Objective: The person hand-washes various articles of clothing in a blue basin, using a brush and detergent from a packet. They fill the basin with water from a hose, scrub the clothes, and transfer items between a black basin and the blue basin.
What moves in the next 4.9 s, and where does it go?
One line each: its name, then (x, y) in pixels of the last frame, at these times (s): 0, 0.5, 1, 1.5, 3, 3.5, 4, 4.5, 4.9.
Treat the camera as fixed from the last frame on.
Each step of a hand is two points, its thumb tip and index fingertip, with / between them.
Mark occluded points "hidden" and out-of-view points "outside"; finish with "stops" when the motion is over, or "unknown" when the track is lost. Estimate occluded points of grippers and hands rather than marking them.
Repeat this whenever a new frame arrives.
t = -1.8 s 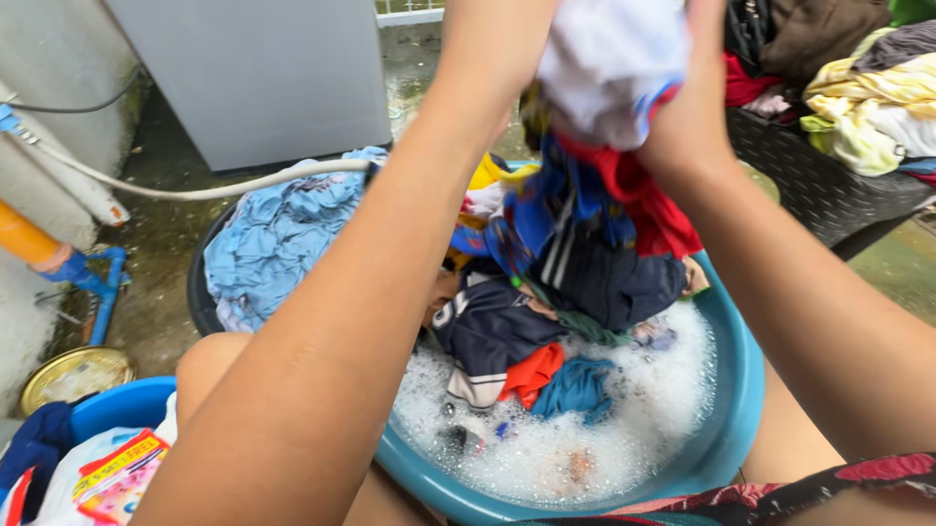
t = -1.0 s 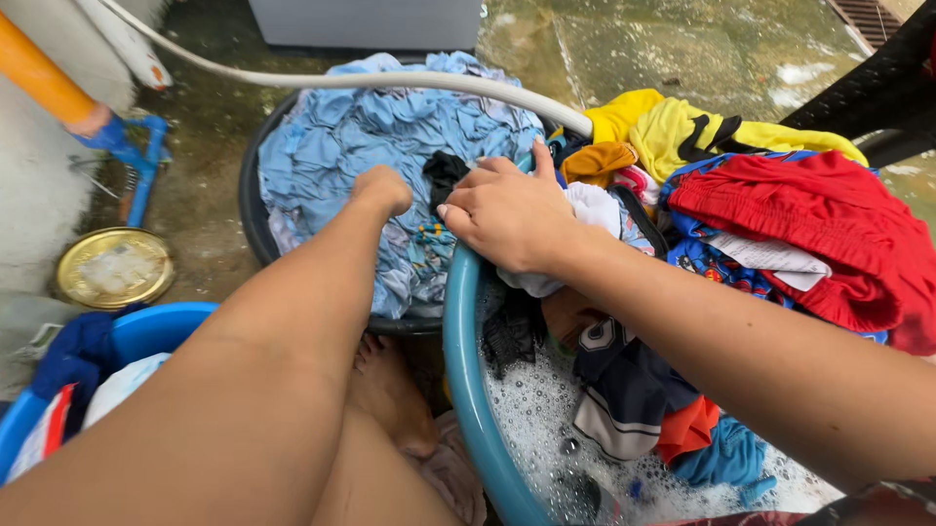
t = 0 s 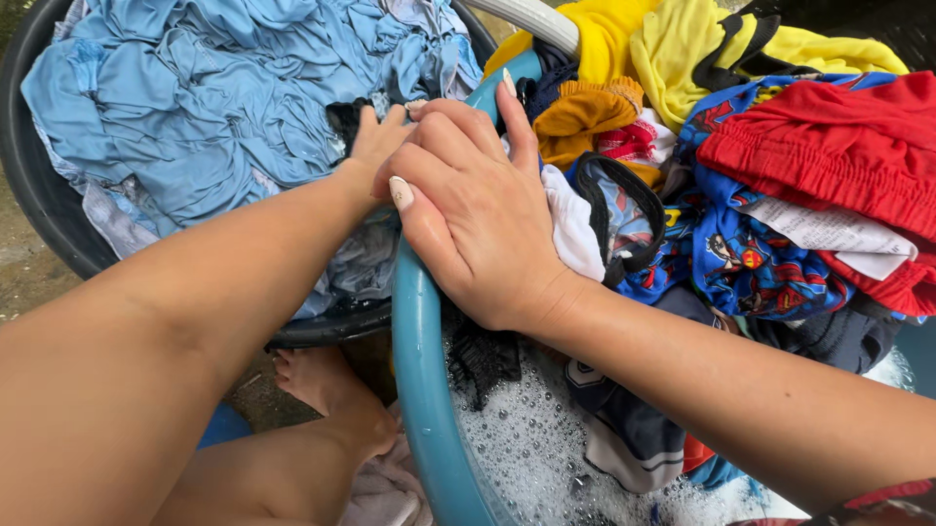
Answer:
light blue patterned garment: (366, 256) (384, 230) hidden hidden (670, 493) stops
small black garment: (348, 120) (348, 120) (348, 120) hidden (692, 503) (701, 492) (709, 482) stops
left hand: (397, 206)/(401, 163) (397, 256)/(401, 188) outside (863, 487)/(737, 115) (516, 367)/(491, 317) (505, 458)/(493, 421) (50, 325)/outside outside (9, 383)/outside
right hand: (395, 191)/(385, 189) (410, 190)/(395, 181) (425, 213)/(422, 122) outside (655, 507)/(641, 375) (578, 454)/(542, 398) (179, 359)/(133, 312) outside outside

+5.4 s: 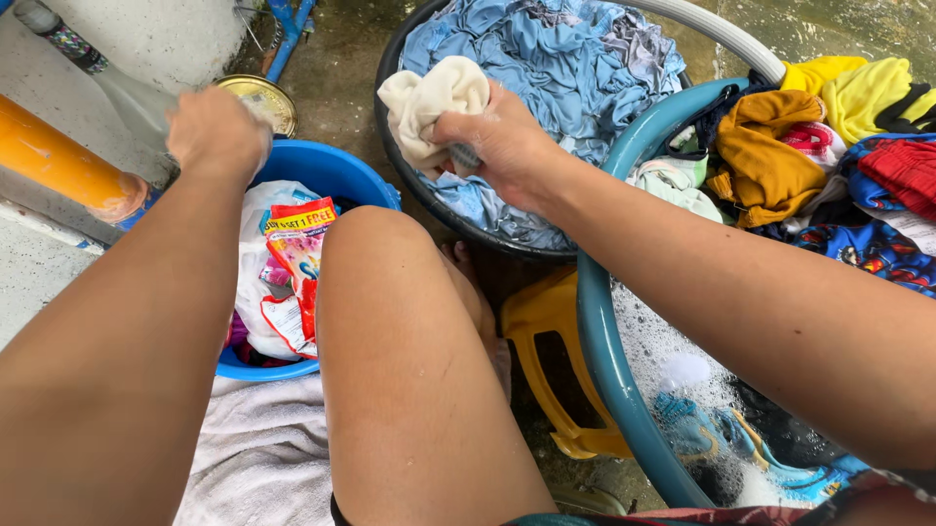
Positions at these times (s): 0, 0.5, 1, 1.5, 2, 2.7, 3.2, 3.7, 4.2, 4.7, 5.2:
red shorts: (904, 172) (904, 172) (904, 172) (904, 172) (904, 172) (780, 260) (789, 403) (748, 359) (917, 228) (695, 288) (669, 311)
cream white sock: (431, 107) (447, 119) outside (858, 502) (847, 489) outside outside hidden hidden hidden hidden
navy blue cloth: (220, 134) (224, 61) (493, 189) (768, 321) outside stops
left hand: (274, 128)/(233, 118) (167, 16)/outside unknown
right hand: (428, 132)/(425, 100) (446, 144)/(455, 99) (846, 108)/(859, 61) (745, 470)/(736, 364) (757, 425)/(755, 379) outside (728, 436)/(727, 430) (752, 415)/(742, 405) outside outside (756, 477)/(744, 463)

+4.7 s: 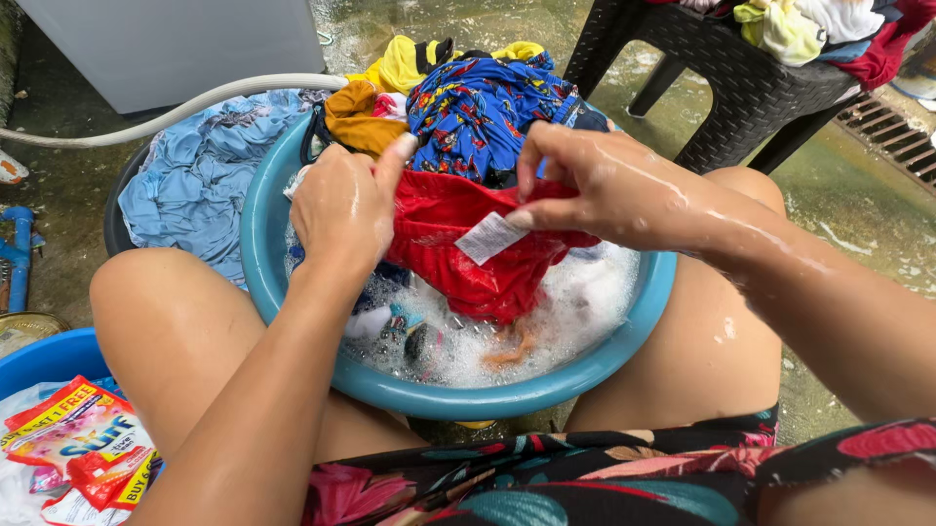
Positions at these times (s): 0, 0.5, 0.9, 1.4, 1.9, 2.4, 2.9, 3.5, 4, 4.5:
red shorts: (475, 241) (475, 266) (476, 283) (509, 58) (452, 269) (519, 268) (503, 271) (427, 259) (449, 286) (488, 295)
left hand: (408, 145)/(377, 190) (495, 353)/(494, 334) (489, 274)/(479, 288) (468, 118)/(447, 116) (423, 99)/(431, 141) (492, 271)/(441, 242) (515, 348)/(505, 337) (374, 149)/(408, 129) (478, 173)/(467, 209) (508, 357)/(499, 347)
right hand: (517, 211)/(535, 198) (553, 337)/(549, 335) (511, 327)/(495, 281) outside (448, 166)/(449, 179) (538, 277)/(530, 265) (526, 317)/(528, 312) (356, 187)/(407, 207) (417, 276)/(449, 271) (566, 331)/(554, 331)

